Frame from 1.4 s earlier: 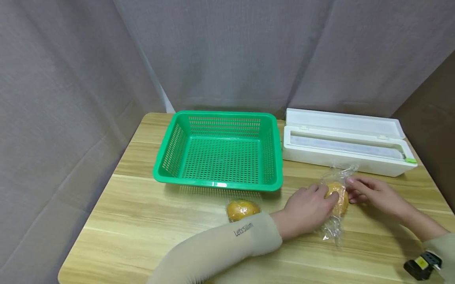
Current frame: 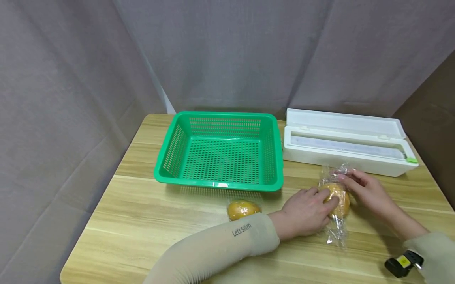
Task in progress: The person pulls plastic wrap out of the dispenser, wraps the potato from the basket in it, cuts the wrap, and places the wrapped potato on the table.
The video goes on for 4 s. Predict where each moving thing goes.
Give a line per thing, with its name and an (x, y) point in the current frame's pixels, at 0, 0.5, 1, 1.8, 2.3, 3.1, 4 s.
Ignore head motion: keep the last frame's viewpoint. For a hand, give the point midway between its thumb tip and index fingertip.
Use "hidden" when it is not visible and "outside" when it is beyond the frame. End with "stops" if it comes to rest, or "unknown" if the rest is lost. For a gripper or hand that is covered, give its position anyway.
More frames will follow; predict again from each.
right hand: (344, 175) (341, 183) (346, 190) (341, 170) (334, 181) (334, 186) (340, 183)

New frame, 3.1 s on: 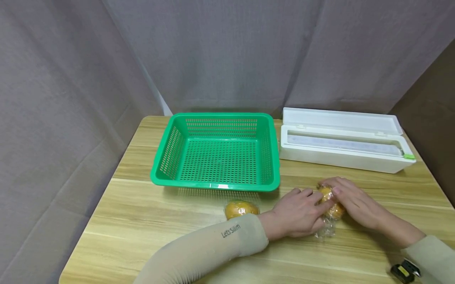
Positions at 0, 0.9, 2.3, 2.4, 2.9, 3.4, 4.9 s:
plastic-wrapped potato: (330, 202) (330, 201) (320, 205) (319, 205) (317, 204) (314, 203) (312, 202)
left hand: (337, 207) (331, 206) (323, 196) (325, 200) (322, 203) (317, 203) (315, 203)
right hand: (332, 184) (337, 181) (341, 205) (340, 206) (336, 204) (337, 179) (324, 165)

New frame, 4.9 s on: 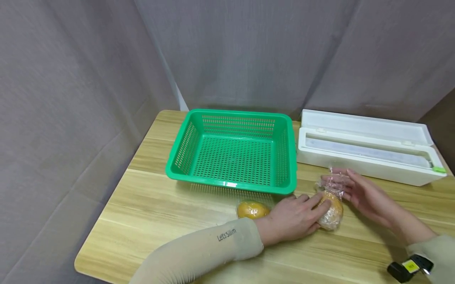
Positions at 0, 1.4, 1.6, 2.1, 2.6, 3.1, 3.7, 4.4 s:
left hand: (331, 211) (325, 210) (325, 211) (322, 209) (323, 207) (325, 205) (327, 209) (315, 216)
right hand: (345, 172) (337, 200) (340, 198) (335, 187) (332, 190) (339, 186) (349, 196) (337, 211)

